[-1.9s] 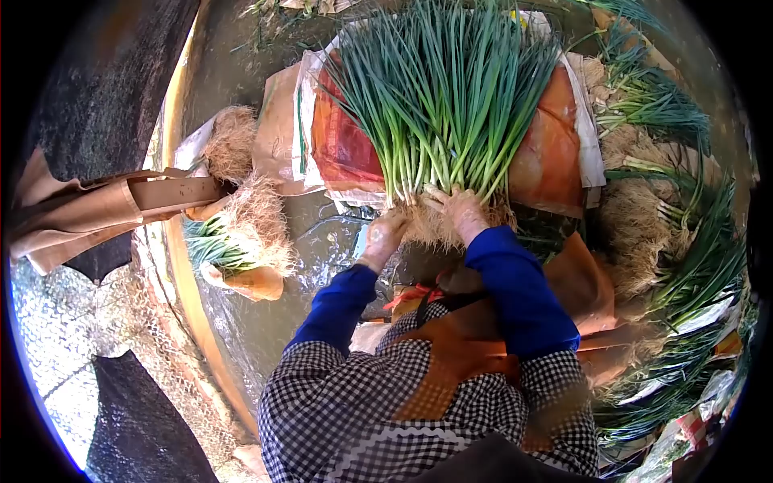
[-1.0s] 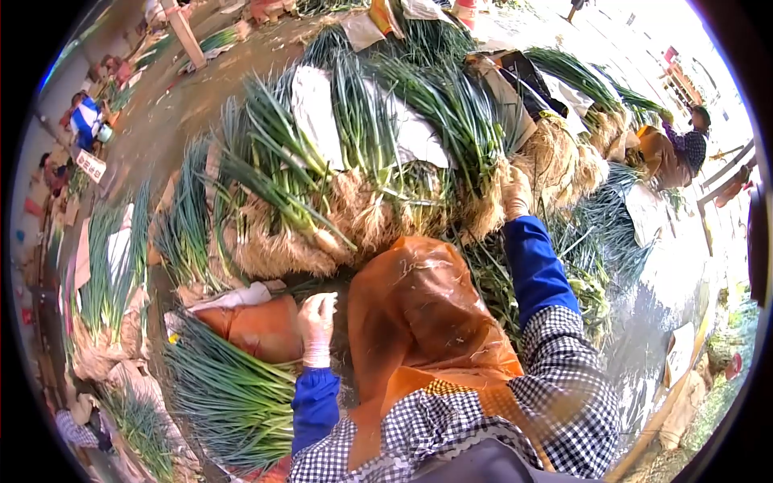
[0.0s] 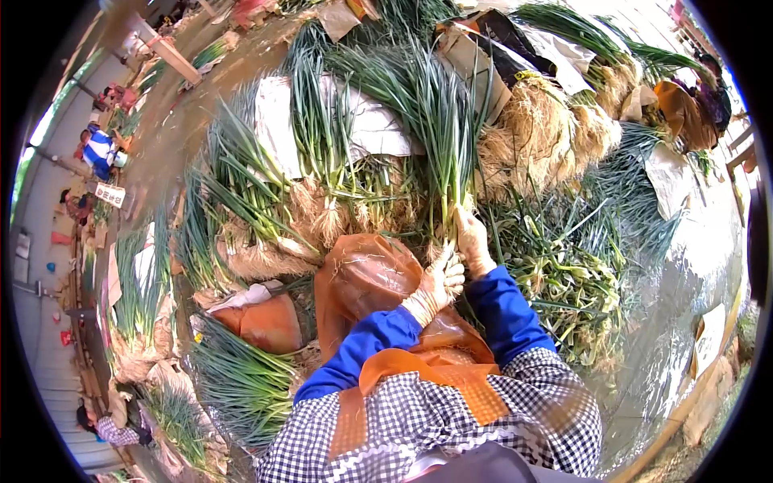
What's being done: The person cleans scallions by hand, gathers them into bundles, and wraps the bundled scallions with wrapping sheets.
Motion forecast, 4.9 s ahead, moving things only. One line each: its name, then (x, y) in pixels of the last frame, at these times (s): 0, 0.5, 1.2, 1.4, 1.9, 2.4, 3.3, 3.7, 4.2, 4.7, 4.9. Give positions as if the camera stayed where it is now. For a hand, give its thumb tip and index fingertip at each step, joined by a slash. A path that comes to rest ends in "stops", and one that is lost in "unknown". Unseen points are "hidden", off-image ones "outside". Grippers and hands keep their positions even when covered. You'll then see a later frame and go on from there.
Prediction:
bunch of scallions: (449, 163) (449, 169) (433, 170) (428, 176) (426, 173) (429, 168) (435, 171) (433, 165) (432, 173) stops
left hand: (448, 246)/(459, 257) (437, 244)/(442, 266) (436, 250)/(452, 266) (439, 252)/(454, 271) (427, 252)/(436, 262) (427, 247)/(439, 266) (426, 248)/(433, 247) (433, 248)/(428, 239) (429, 253)/(435, 256) (438, 251)/(434, 243) (444, 261)/(436, 248)
right hand: (457, 210)/(451, 217) (491, 236)/(492, 244) (454, 207)/(444, 220) (472, 221)/(462, 234) (453, 288)/(467, 294) (436, 203)/(435, 206) (434, 273)/(438, 275) (441, 214)/(442, 213) (433, 216)/(432, 222) (482, 277)/(486, 281) (436, 241)/(438, 244)

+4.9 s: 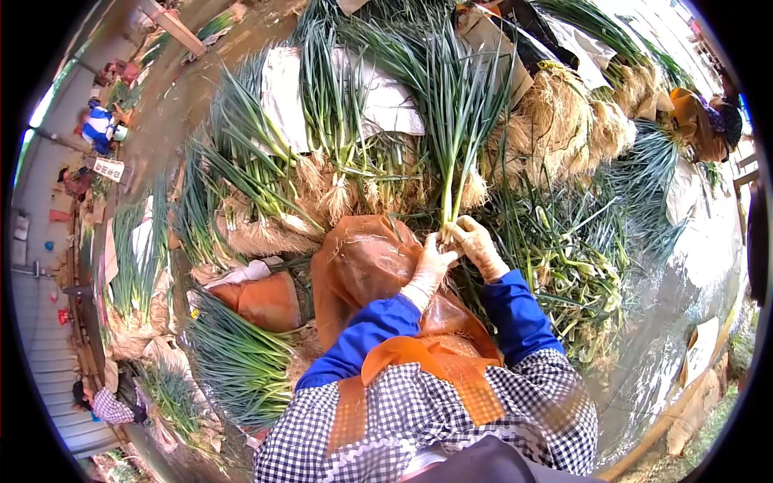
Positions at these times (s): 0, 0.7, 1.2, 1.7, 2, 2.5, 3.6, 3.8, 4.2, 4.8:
bunch of scallions: (453, 157) (438, 161) (445, 156) (378, 142) (381, 188) (390, 186) stops
left hand: (455, 247)/(447, 234) (447, 235)/(450, 242) (446, 236)/(448, 230) (394, 200)/(401, 190) (456, 251)/(458, 248) (442, 238)/(445, 242) (440, 238)/(449, 237) (445, 244)/(450, 245) (439, 239)/(448, 237) (430, 240)/(440, 235)
right hand: (449, 227)/(450, 230) (503, 218)/(493, 222) (472, 216)/(472, 218) (461, 164)/(474, 166) (451, 215)/(454, 221) (470, 262)/(476, 263) (495, 259)/(500, 263) (463, 234)/(466, 222) (491, 255)/(490, 254) (448, 260)/(452, 264)

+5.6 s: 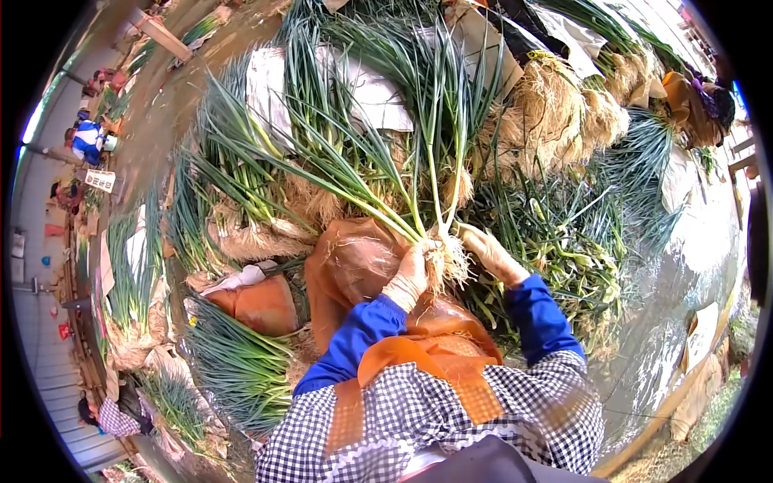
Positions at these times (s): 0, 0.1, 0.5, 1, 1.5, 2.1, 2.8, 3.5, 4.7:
bunch of scallions: (393, 184) (392, 183) (366, 170) (353, 169) (373, 184) (389, 178) stops
left hand: (432, 241)/(440, 236) (435, 243)/(443, 240) (419, 235)/(433, 228) (407, 227)/(408, 221) (445, 241)/(445, 234) (449, 246)/(446, 238) (441, 245)/(443, 241) (446, 240)/(443, 239) (439, 238)/(446, 237)
right hand: (465, 244)/(461, 241) (449, 225)/(441, 228) (452, 210)/(451, 211) (468, 189)/(462, 192) (447, 223)/(446, 230) (475, 207)/(492, 216) (496, 230)/(505, 241) (499, 289)/(501, 285) (450, 182)/(454, 189)

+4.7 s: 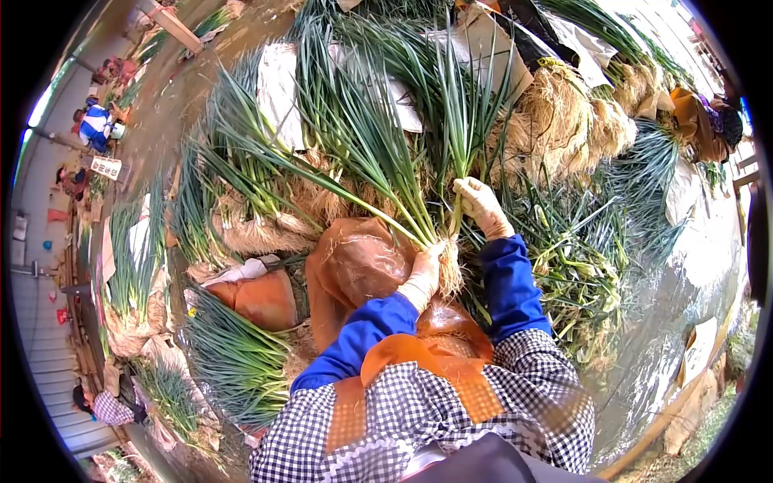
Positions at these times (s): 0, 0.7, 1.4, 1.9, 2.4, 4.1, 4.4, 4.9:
left hand: (443, 239)/(450, 239) (445, 240)/(450, 240) (440, 237)/(448, 236) (453, 256)/(459, 251) (428, 245)/(440, 232) (432, 242)/(437, 237) (438, 243)/(448, 242) (438, 248)/(449, 243)
right hand: (456, 184)/(460, 191) (504, 266)/(507, 273) (462, 226)/(458, 224) (455, 224)/(465, 215) (495, 233)/(499, 230) (563, 251)/(557, 254) (471, 216)/(459, 219) (465, 185)/(464, 192)

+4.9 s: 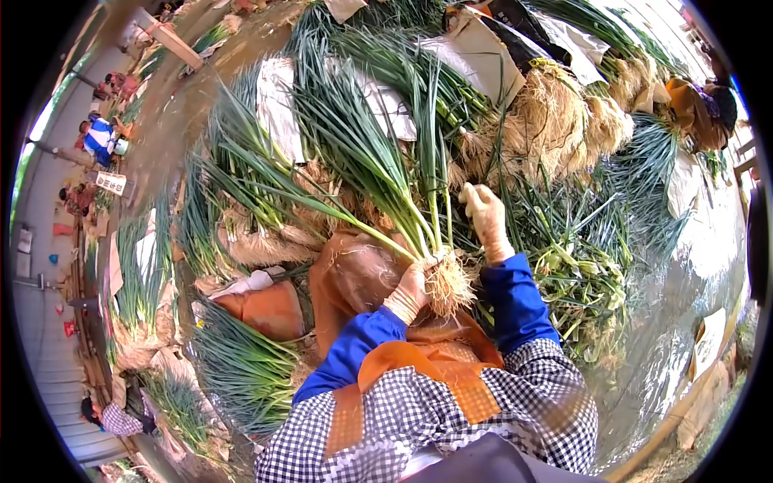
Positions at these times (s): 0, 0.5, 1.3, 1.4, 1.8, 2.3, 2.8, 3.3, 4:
bunch of scallions: (393, 187) (393, 189) (390, 192) (389, 191) (301, 180) (364, 203) (369, 201) stops
left hand: (437, 253)/(448, 248) (445, 254)/(454, 252) (439, 263)/(454, 261) (422, 265)/(435, 250) (364, 246)/(374, 214) (432, 257)/(444, 252) (447, 260)/(447, 253) (436, 259)/(445, 252) (432, 261)/(443, 258)
right hand: (461, 191)/(461, 198) (607, 179)/(593, 188) (562, 101)/(558, 111) (575, 154)/(578, 155) (453, 168)/(461, 167) (455, 247)/(460, 248) (444, 214)/(446, 214) (498, 239)/(503, 237) (454, 195)/(440, 206)

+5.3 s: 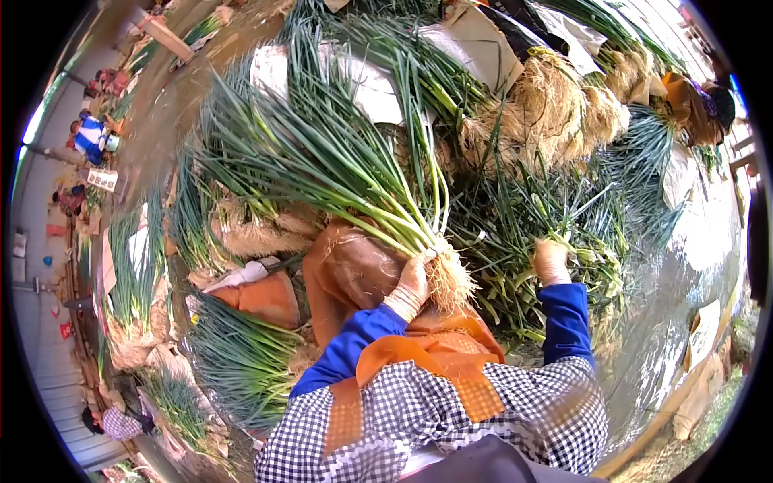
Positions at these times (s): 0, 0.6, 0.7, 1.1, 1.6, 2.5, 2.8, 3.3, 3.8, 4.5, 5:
bunch of scallions: (377, 193) (377, 191) (379, 191) (381, 186) (375, 186) (375, 189) (327, 192) (358, 195) (376, 196) (373, 194) (379, 192)
left hand: (439, 250)/(444, 243) (435, 252)/(444, 242) (436, 252)/(446, 242) (440, 251)/(448, 244) (426, 244)/(436, 234) (436, 236)/(448, 235) (386, 252)/(392, 234) (435, 246)/(444, 236) (443, 253)/(452, 243) (441, 250)/(446, 241) (436, 246)/(447, 233)
right hand: (510, 247)/(521, 247) (511, 226)/(512, 240) (497, 227)/(501, 230) (446, 234)/(457, 235) (472, 223)/(472, 219) (469, 234)/(468, 217) (470, 131)/(475, 128) (474, 208)/(475, 216) (455, 192)/(439, 198) (431, 196)/(433, 198) (535, 241)/(537, 236)

